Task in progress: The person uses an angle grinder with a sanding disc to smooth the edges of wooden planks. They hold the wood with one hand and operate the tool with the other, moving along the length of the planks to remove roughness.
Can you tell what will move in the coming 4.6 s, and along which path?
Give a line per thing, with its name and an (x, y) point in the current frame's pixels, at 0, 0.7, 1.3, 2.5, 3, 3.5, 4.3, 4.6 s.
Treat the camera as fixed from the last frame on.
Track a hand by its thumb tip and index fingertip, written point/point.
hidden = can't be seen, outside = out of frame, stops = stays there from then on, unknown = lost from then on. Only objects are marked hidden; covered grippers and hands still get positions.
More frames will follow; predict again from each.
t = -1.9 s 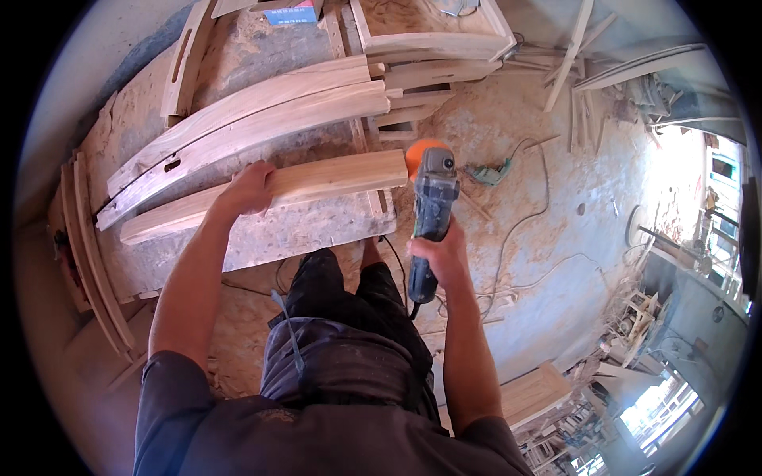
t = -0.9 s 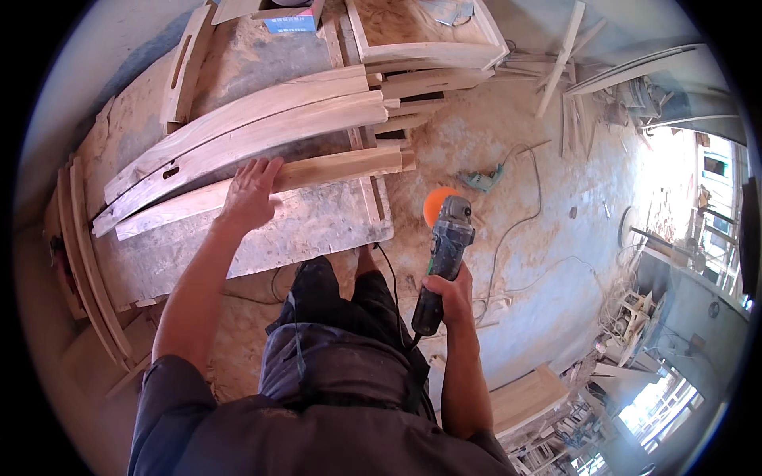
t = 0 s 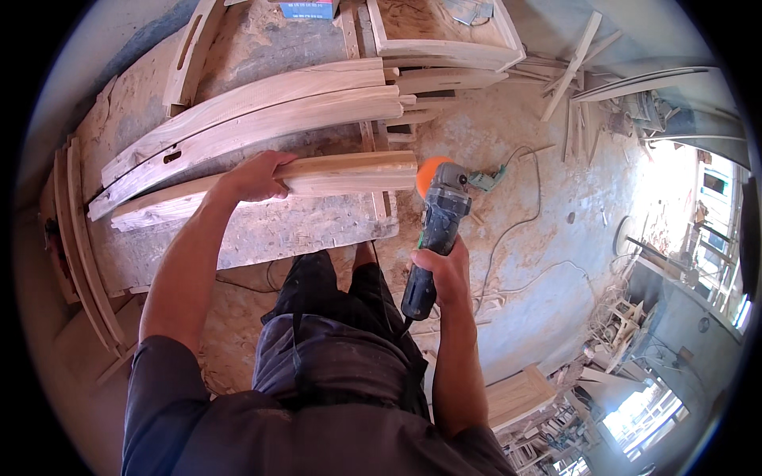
angle grinder with orange disc: (439, 228) (441, 225) (450, 245) (444, 225) (445, 218) (447, 210) (445, 241) (453, 268)
curved slotted wooden plank: (268, 181) (269, 181) (266, 182) (265, 188) (266, 187) (266, 188) (259, 206) (245, 204)
left hand: (282, 196)/(292, 160) (284, 194)/(295, 159) (280, 186)/(275, 163) (275, 206)/(290, 162) (274, 204)/(289, 163) (273, 205)/(289, 165) (283, 213)/(290, 186) (265, 212)/(273, 177)
right hand: (416, 256)/(426, 234) (415, 250)/(426, 233) (426, 269)/(436, 256) (424, 253)/(432, 232) (429, 247)/(437, 225) (430, 238)/(438, 218) (427, 269)/(434, 256) (441, 286)/(447, 270)

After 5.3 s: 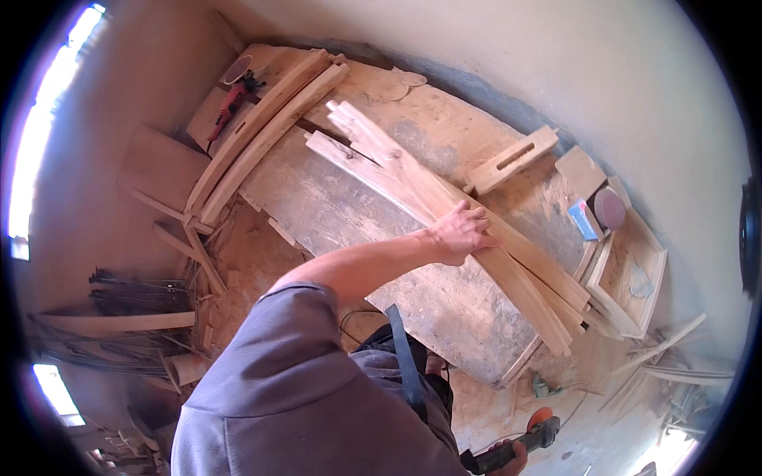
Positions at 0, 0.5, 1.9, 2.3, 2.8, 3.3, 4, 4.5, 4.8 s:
angle grinder with orange disc: (519, 443) (530, 440) (409, 450) (403, 438) (404, 447) (404, 470) (492, 446) (510, 414) (515, 418)
curved slotted wooden plank: (458, 220) (463, 192) (480, 190) stops
curved slotted wooden plank: (269, 134) (269, 134) (278, 144) (274, 181) (315, 254) (418, 288) (456, 312) (466, 326) (465, 327)
left hand: (463, 247)/(497, 242) (458, 218)/(475, 204) (277, 152)/(274, 143) (270, 199)/(279, 193) (297, 285)/(312, 263) (395, 278)/(411, 269) (463, 328)/(484, 313) (471, 327)/(482, 322) (470, 327)/(484, 323)
right hand: (513, 444)/(508, 442) (516, 441)/(515, 436) (424, 453)/(419, 437) (402, 437)/(402, 425) (407, 447)/(407, 437) (407, 471)/(405, 461) (476, 444)/(481, 440) (493, 423)/(502, 415) (496, 426)/(508, 418)

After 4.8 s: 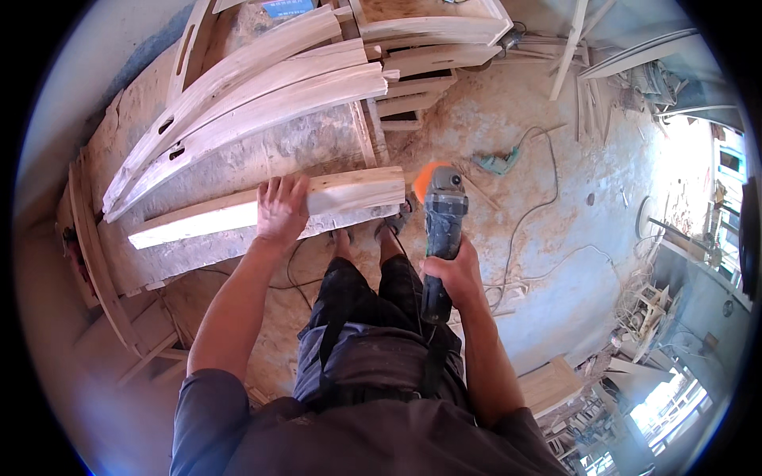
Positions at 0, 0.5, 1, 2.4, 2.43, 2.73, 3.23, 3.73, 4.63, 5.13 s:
angle grinder with orange disc: (442, 233) (430, 229) (451, 234) (441, 234) (444, 233) (443, 228) (427, 218) (425, 209) (435, 220) (435, 204)
curved slotted wooden plank: (274, 206) (272, 207) (271, 194) (267, 181) stops
left hand: (301, 195)/(305, 179) (301, 198)/(304, 181) (292, 201)/(297, 175) (298, 196)/(304, 151) (299, 195)/(305, 149) (296, 186)/(305, 150) (297, 183)/(308, 151) (298, 181)/(309, 152) (294, 181)/(304, 151) (293, 186)/(305, 157)
right hand: (424, 262)/(435, 239) (413, 256)/(425, 238) (431, 263)/(442, 242) (419, 262)/(430, 241) (421, 260)/(432, 240) (420, 255)/(433, 236) (403, 243)/(416, 227) (402, 234)/(414, 222) (414, 250)/(425, 228) (415, 235)/(425, 213)

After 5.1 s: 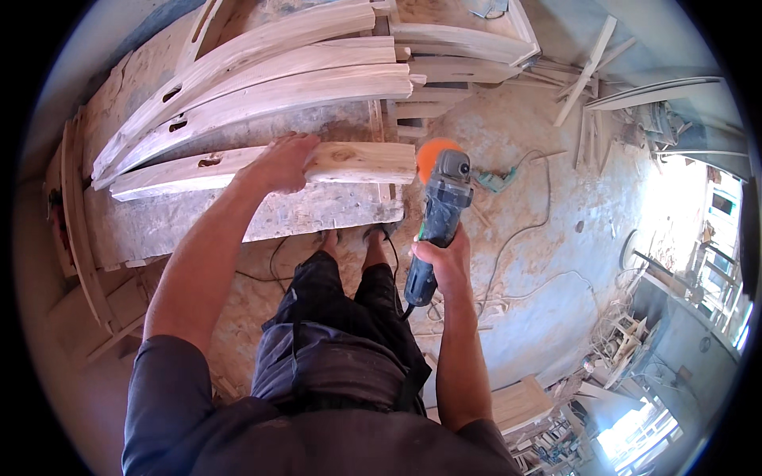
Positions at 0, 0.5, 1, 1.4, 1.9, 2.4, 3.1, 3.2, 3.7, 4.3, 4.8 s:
angle grinder with orange disc: (442, 214) (445, 207) (445, 200) (451, 204) (460, 247) (462, 268) (467, 269) (463, 266) (451, 250) (437, 228) (440, 217)
curved slotted wooden plank: (268, 164) (266, 164) (267, 164) (267, 161) (265, 181) (269, 182) (107, 122) (240, 122) (269, 178) (262, 178) (260, 177)
left hand: (296, 177)/(313, 148) (297, 176)/(314, 147) (298, 173)/(313, 147) (300, 180)/(316, 144) (293, 192)/(294, 154) (181, 172)/(179, 177) (120, 107)/(115, 57) (239, 161)/(237, 89) (279, 199)/(297, 154) stops
right hand: (419, 244)/(430, 222) (426, 239)/(436, 217) (428, 233)/(435, 208) (428, 232)/(438, 214) (440, 266)/(447, 252) (446, 284)/(447, 272) (449, 283)/(452, 269) (446, 282)/(449, 269) (427, 274)/(437, 254) (417, 260)/(428, 235) (421, 250)/(432, 225)

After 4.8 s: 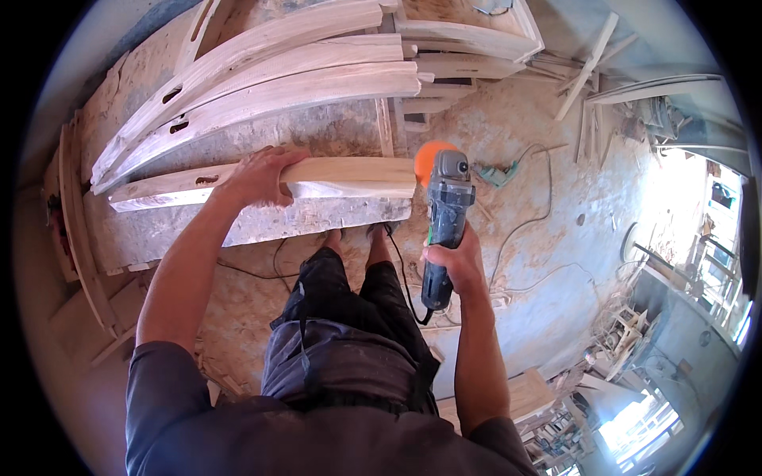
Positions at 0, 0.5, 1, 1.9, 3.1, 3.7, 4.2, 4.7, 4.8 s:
angle grinder with orange disc: (446, 218) (452, 207) (445, 248) (440, 259) (444, 284) (452, 280) (439, 231) (439, 230) (437, 241)
curved slotted wooden plank: (264, 180) (264, 182) (267, 199) (265, 203) (266, 201) (269, 181) (270, 168) stops
left hand: (285, 201)/(305, 153) (287, 201)/(300, 157) (293, 195)/(298, 177) (293, 201)/(299, 180) (293, 203)/(299, 180) (300, 199)/(313, 156) (299, 184)/(313, 145) stops
right hand: (428, 252)/(439, 226) (433, 238)/(441, 216) (425, 273)/(434, 257) (420, 283)/(429, 268) (425, 310)/(436, 289) (433, 304)/(440, 282) (417, 256)/(427, 237) (417, 255)/(428, 237) (414, 264)/(426, 246)

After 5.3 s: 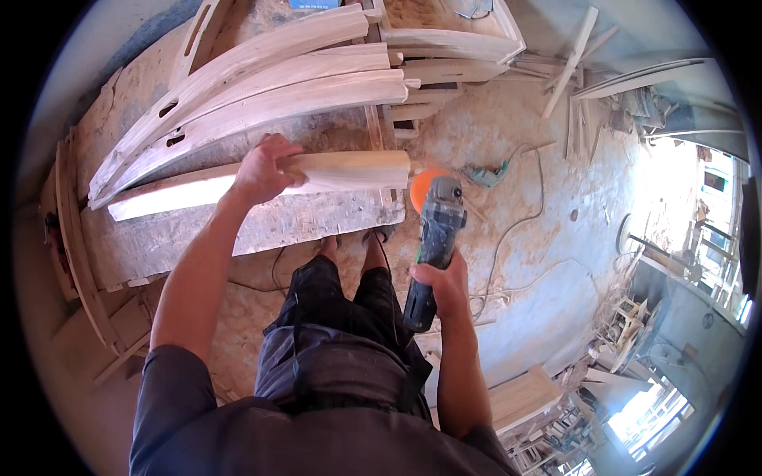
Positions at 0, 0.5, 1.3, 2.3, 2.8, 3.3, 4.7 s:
angle grinder with orange disc: (437, 242) (444, 227) (433, 213) (459, 249) (461, 254) (463, 246) (458, 326)
curved slotted wooden plank: (264, 176) (264, 176) (269, 174) (274, 191) (286, 190) (275, 190) (222, 156)
left hand: (294, 179)/(296, 150) (283, 197)/(299, 152) (274, 197)/(293, 150) (407, 201)/(408, 183) (387, 172)/(387, 164) (395, 193)/(411, 182) (196, 171)/(207, 166)
right hand: (415, 266)/(426, 247) (422, 253)/(431, 234) (413, 240)/(424, 218) (438, 265)/(447, 251) (442, 272)/(448, 255) (448, 269)/(453, 253) (473, 316)/(460, 305)

